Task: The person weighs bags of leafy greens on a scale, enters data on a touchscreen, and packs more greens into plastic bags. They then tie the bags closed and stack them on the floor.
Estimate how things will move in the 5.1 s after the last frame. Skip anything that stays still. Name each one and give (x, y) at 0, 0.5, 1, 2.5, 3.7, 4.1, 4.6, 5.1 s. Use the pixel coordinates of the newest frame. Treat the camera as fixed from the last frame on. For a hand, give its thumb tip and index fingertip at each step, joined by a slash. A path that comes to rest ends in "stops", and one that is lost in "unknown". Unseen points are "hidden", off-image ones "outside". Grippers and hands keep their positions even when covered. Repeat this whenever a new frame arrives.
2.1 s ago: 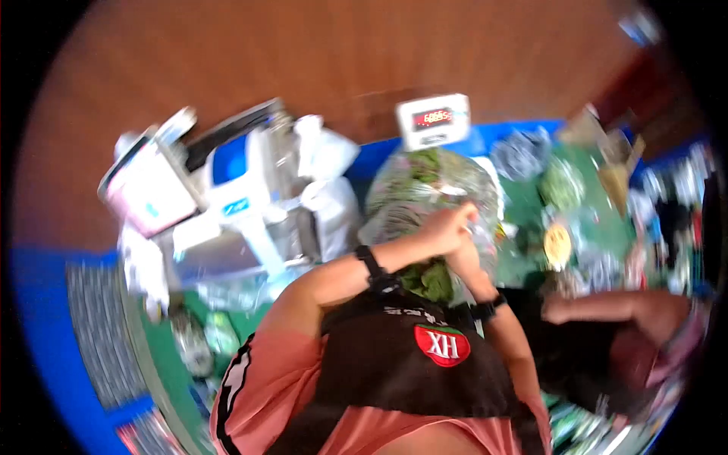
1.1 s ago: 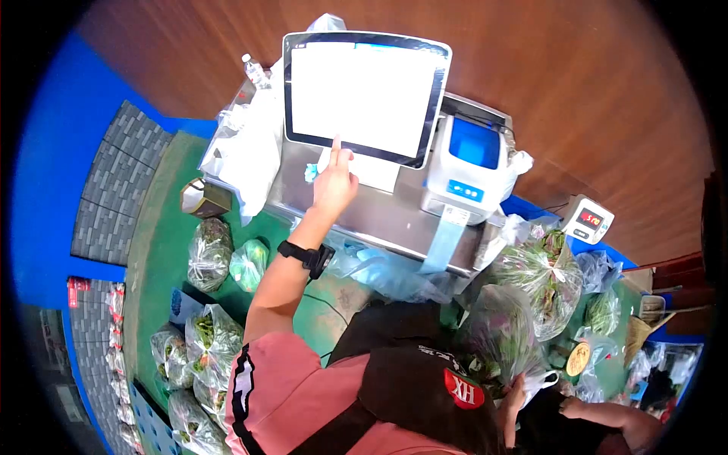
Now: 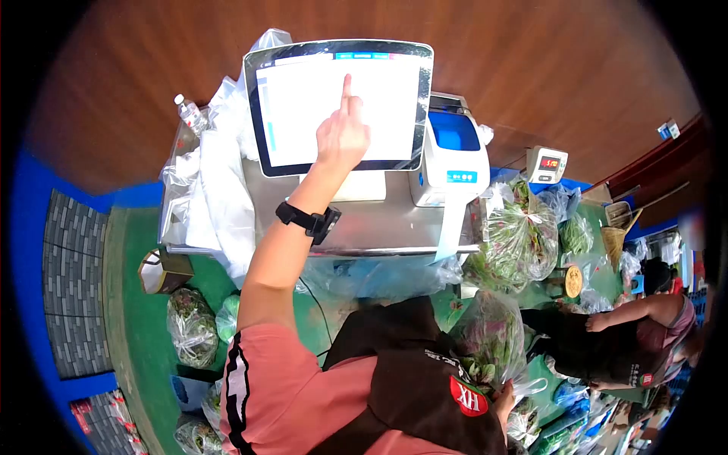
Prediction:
small clear bag of leafy greens: (489, 339) (489, 353) (493, 356) (335, 444) (201, 329) hidden hidden hidden
white printed label: (457, 197) hidden hidden (370, 445) hidden hidden hidden hidden
left hand: (358, 124)/(354, 105) (366, 118)/(363, 98) (458, 203)/(457, 200) (394, 443)/(395, 438) outside outside (387, 356)/(387, 349) (462, 210)/(459, 213)
right hand: (512, 380)/(501, 385) (508, 391)/(498, 399) (507, 396)/(496, 401) outside (196, 358)/(197, 357) outside (398, 447)/(402, 447) (446, 417)/(449, 416)

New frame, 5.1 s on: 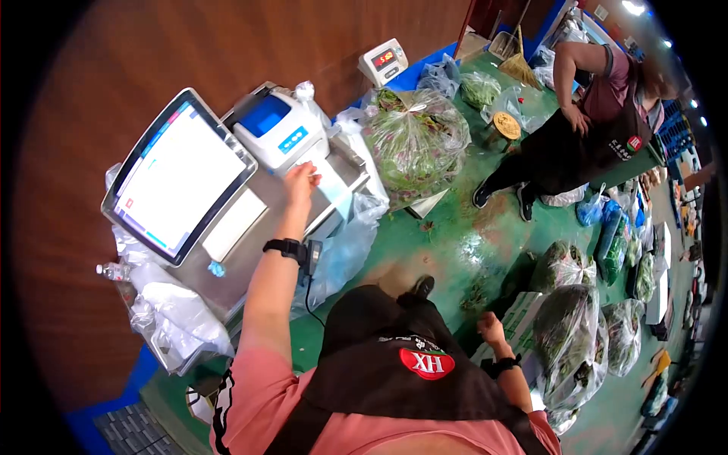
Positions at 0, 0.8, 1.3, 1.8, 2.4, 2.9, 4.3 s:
large knotted bag of leafy greens: (414, 142) (414, 142) (414, 142) (411, 140) (406, 150) (436, 178) outside
white printed label: (309, 163) (357, 151) (374, 148) (379, 150) (380, 169) (421, 206) outside
left hand: (309, 162)/(311, 166) (394, 163)/(391, 165) (378, 152)/(375, 152) (406, 154)/(385, 149) (483, 223)/(474, 232) (517, 272)/(511, 279) outside
right hand: (479, 321)/(483, 318) (500, 199)/(500, 196) (463, 153)/(462, 154) (418, 112)/(408, 103) (421, 120)/(413, 121) (446, 156)/(447, 146) outside

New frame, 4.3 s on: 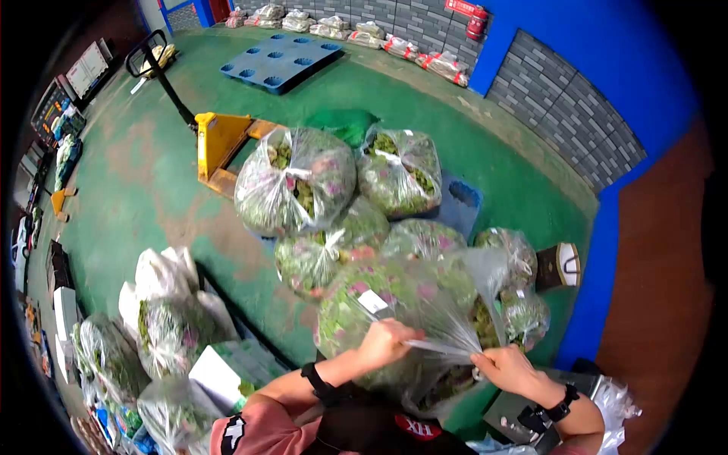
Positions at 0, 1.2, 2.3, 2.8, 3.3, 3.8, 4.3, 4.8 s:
large knotted bag of leafy greens: (404, 330) (350, 128) (362, 133) stops
white printed label: (372, 301) (321, 91) hidden hidden hidden hidden hidden hidden
left hand: (407, 341)/(422, 333) (255, 362)/(244, 358) outside outside outside outside outside outside
right hand: (476, 359)/(489, 370) (333, 134)/(352, 119) (365, 373)/(356, 366) outside outside outside outside outside

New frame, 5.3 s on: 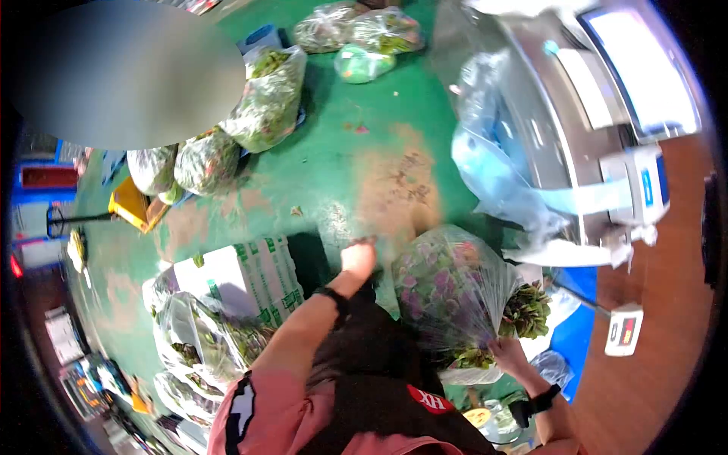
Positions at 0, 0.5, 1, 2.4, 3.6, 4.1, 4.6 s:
clear bag with red-green leaves sticking out: (464, 290) (292, 193) (223, 90) outside (232, 33) (235, 40) (238, 43)
round knotted bag of leafy greens: (266, 100) (266, 100) (266, 100) (266, 100) (266, 100) (262, 100) (247, 95)
white printed label: (327, 272) (195, 210) (143, 123) (195, 4) hidden hidden hidden
left hand: (367, 252)/(372, 242) (284, 249)/(258, 187) (211, 96)/(209, 84) outside (235, 48)/(216, 57) (253, 69)/(248, 80) (223, 86)/(225, 85)
right hand: (486, 343)/(496, 353) (309, 242)/(343, 243) (220, 46)/(241, 38) outside (236, 31)/(231, 29) stops

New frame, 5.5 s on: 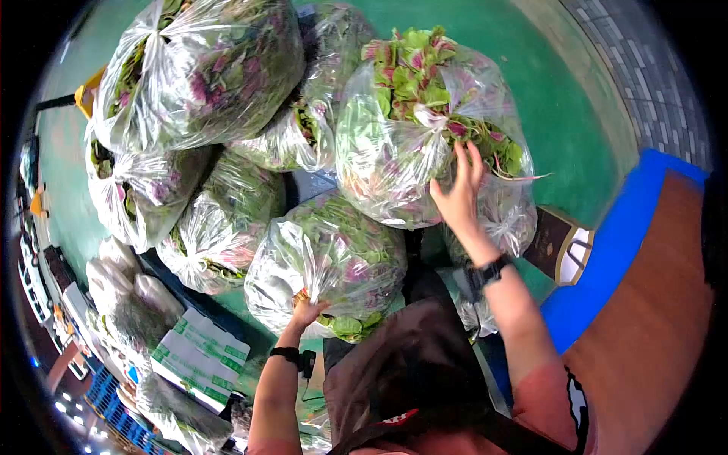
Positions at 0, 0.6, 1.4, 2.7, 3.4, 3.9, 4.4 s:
small clear bag of leafy greens: (475, 313) (475, 313) (475, 313) (487, 295) (482, 380) (127, 310) (132, 68)
clear bag with red-green leaves sticking out: (427, 131) (417, 129) (421, 154) stops
white printed label: (490, 283) (490, 283) (490, 283) (490, 282) hidden hidden (88, 76)
left hand: (327, 303)/(320, 301) (322, 302)/(321, 302) (317, 313)/(316, 311) (306, 416)/(297, 409) (302, 419)/(298, 410) (200, 402)/(201, 398) (244, 431)/(243, 423)
right hand: (436, 179)/(459, 145) (395, 192)/(397, 191) (381, 236)/(384, 233) (477, 320)/(486, 319) (506, 407)/(513, 403) unknown

